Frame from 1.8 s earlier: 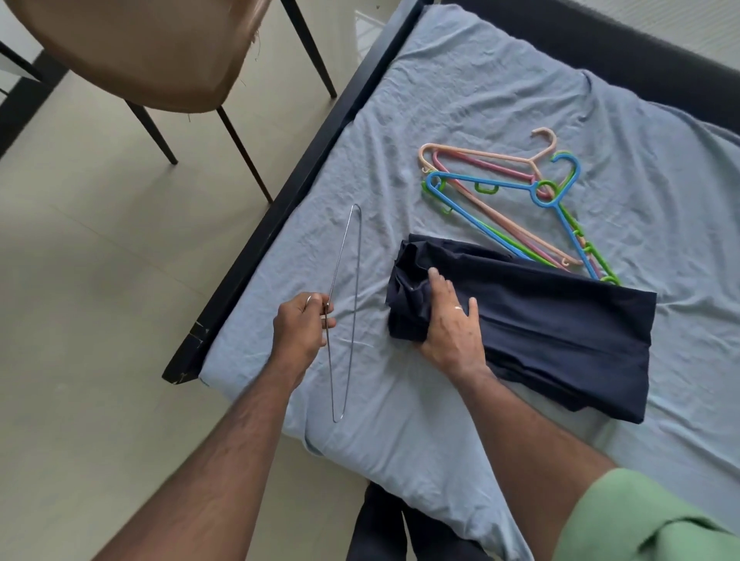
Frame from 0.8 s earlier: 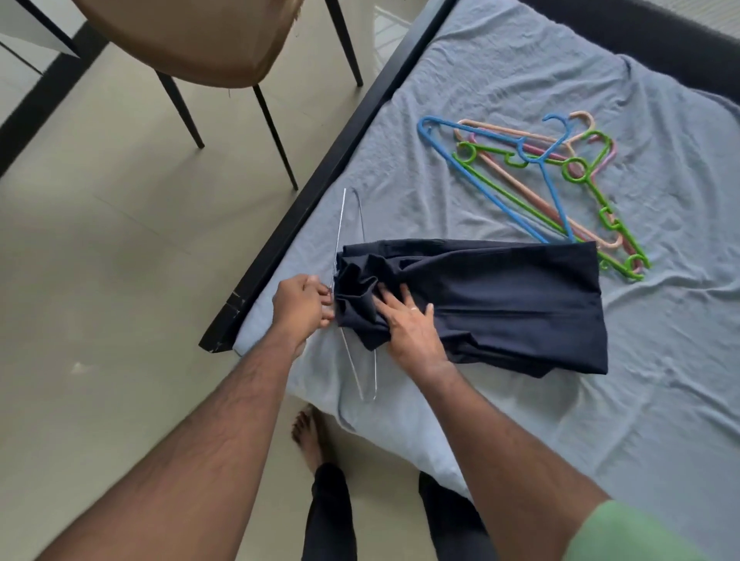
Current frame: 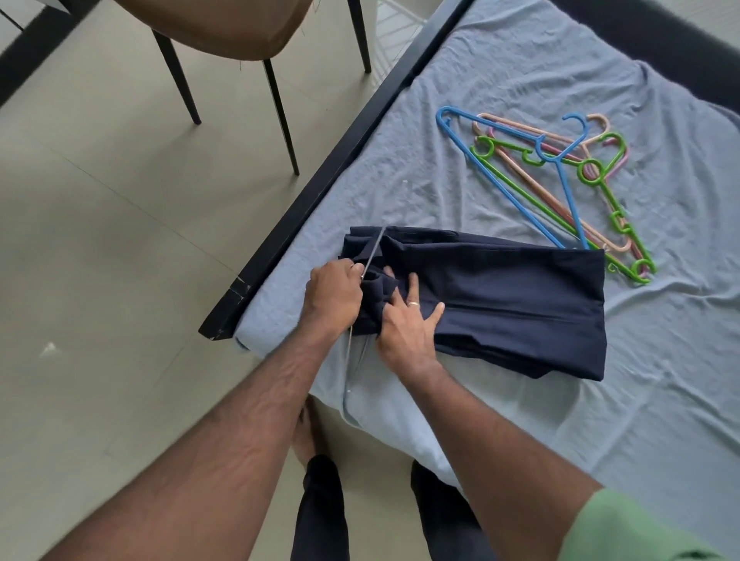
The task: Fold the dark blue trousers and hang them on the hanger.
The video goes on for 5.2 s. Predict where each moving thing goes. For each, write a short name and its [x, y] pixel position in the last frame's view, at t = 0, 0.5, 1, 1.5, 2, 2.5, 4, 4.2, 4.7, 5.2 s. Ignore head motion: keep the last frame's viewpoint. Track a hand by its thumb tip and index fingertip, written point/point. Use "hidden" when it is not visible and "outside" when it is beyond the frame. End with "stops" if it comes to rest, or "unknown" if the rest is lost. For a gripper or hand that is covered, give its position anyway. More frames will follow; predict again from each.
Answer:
dark blue trousers: [480, 301] [468, 302] [464, 304] [475, 296] [457, 299] [456, 294] hidden hidden hidden hidden
metal wire hanger: [365, 275] [368, 279] [398, 286] [436, 285] [497, 301] [515, 285] hidden hidden hidden hidden
left hand: [356, 260]/[357, 288] [360, 263]/[357, 285] [407, 294]/[387, 301] [443, 282]/[427, 288] [392, 320]/[380, 302] [362, 315]/[358, 277] unknown
right hand: [396, 323]/[377, 296] [371, 336]/[375, 301] [358, 334]/[364, 291] [421, 291]/[413, 306] [493, 304]/[487, 323] [511, 285]/[503, 308] unknown

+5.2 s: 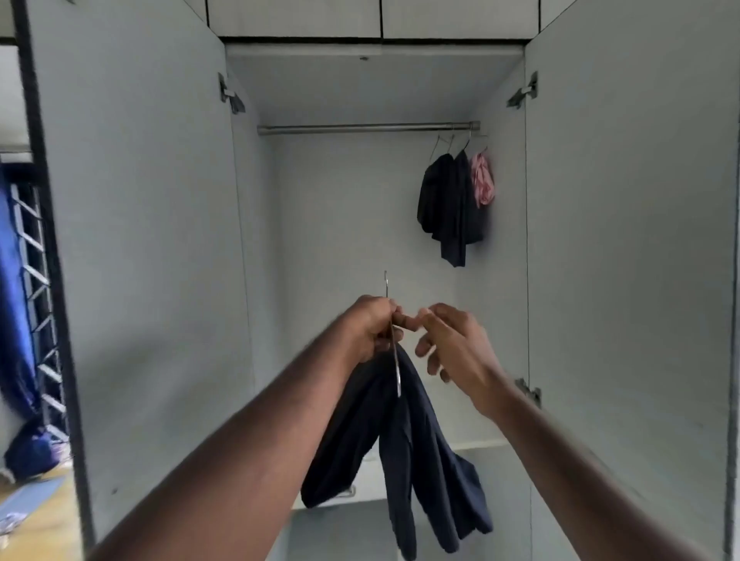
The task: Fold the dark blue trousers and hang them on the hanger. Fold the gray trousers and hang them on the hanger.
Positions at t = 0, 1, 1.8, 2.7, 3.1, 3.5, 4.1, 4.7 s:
dark blue trousers: [399, 445] [403, 290] [410, 199] [417, 197] [408, 199] [400, 209] [400, 209] hidden
metal wire hanger: [393, 341] [398, 224] [406, 152] [409, 150] [403, 155] [395, 157] hidden hidden
left hand: [391, 311]/[404, 315] [391, 228]/[400, 231] [385, 192]/[381, 196] [393, 192]/[390, 194] [388, 194]/[386, 200] [385, 208]/[381, 214] [437, 264]/[434, 272] outside
right hand: [425, 311]/[416, 333] [420, 227]/[427, 233] [428, 147]/[431, 143] [428, 147]/[431, 147] [423, 152]/[429, 158] [421, 177]/[426, 181] [483, 281]/[493, 278] outside

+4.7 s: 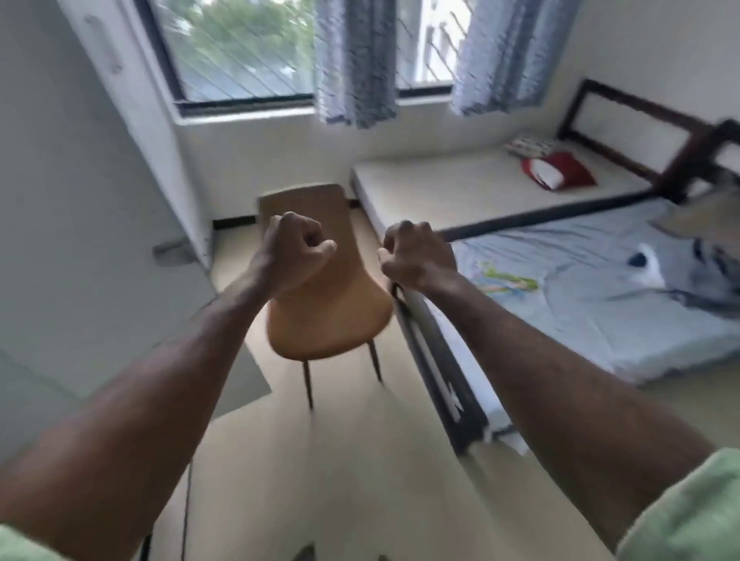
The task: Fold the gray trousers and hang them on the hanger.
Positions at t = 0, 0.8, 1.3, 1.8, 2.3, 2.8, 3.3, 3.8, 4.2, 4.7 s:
gray trousers: [700, 272] [700, 272] [700, 272] [700, 272] [700, 272] [700, 272] [700, 272] [725, 285] outside outside
left hand: [329, 247]/[312, 262] [669, 272]/[652, 275] outside/[725, 262] outside outside outside outside outside outside outside
right hand: [382, 254]/[383, 254] [723, 311]/[719, 317] outside outside outside outside outside [738, 258]/[733, 264] outside outside

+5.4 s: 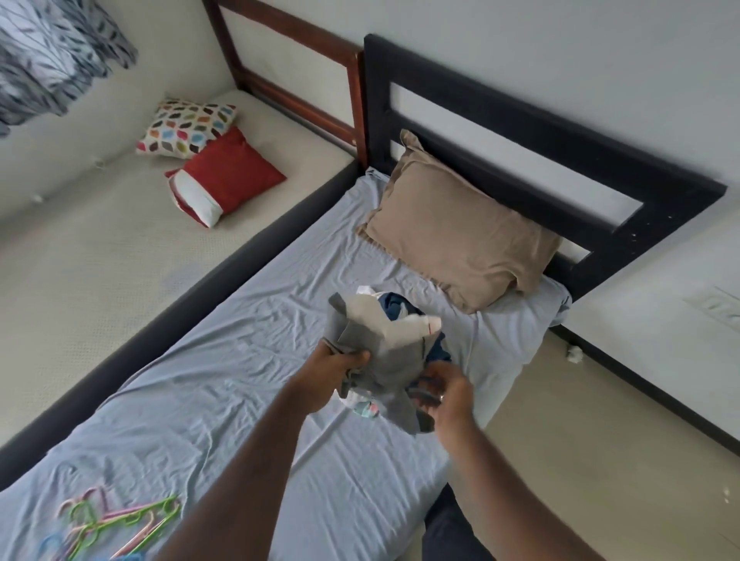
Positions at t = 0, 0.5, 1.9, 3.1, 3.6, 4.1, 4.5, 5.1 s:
gray trousers: [384, 364] [345, 418] [353, 441] [271, 401] [291, 286] [340, 227] outside [316, 315]
left hand: [373, 357]/[370, 351] [332, 382]/[307, 378] [263, 414]/[274, 398] outside/[29, 320] outside outside outside [121, 323]/[147, 300]
right hand: [430, 366]/[423, 373] [344, 378]/[333, 356] [421, 415]/[432, 397] [470, 239]/[463, 256] outside outside outside [426, 348]/[439, 374]

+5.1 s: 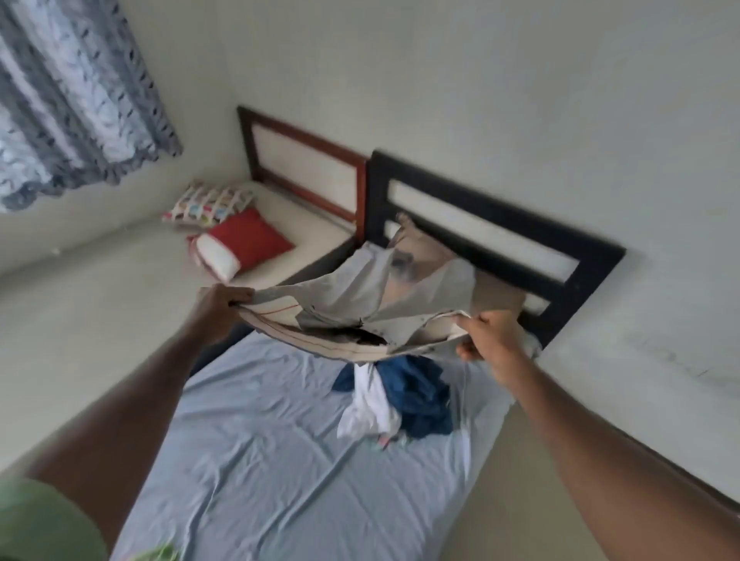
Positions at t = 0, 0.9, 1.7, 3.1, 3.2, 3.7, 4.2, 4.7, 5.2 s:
gray trousers: [376, 307] [279, 520] [244, 531] outside outside outside outside stops
left hand: [232, 312]/[248, 299] outside outside outside outside outside outside outside outside
right hand: [455, 318]/[465, 333] outside outside outside outside outside outside outside outside

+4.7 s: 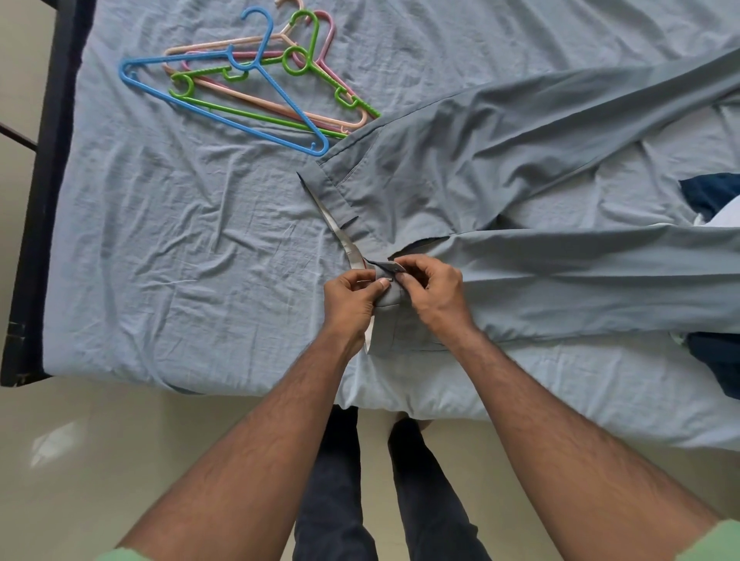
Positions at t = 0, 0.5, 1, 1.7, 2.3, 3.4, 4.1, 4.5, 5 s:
gray trousers: [480, 220] [478, 223] [481, 225] [478, 226] [462, 227] [414, 228] stops
left hand: [388, 284]/[381, 278] [386, 280]/[383, 279] [380, 283]/[382, 290] [340, 249]/[315, 248] [310, 175]/[303, 174] [325, 239]/[327, 241] [329, 232]/[331, 233] [322, 231]/[355, 227] [315, 225]/[355, 228]
right hand: [401, 272]/[395, 263] [403, 278]/[396, 275] [393, 289]/[387, 287] [382, 374]/[383, 321] [387, 361]/[358, 323] [337, 258]/[340, 261] [338, 241]/[344, 236] [340, 240]/[351, 243] [347, 238]/[358, 237]

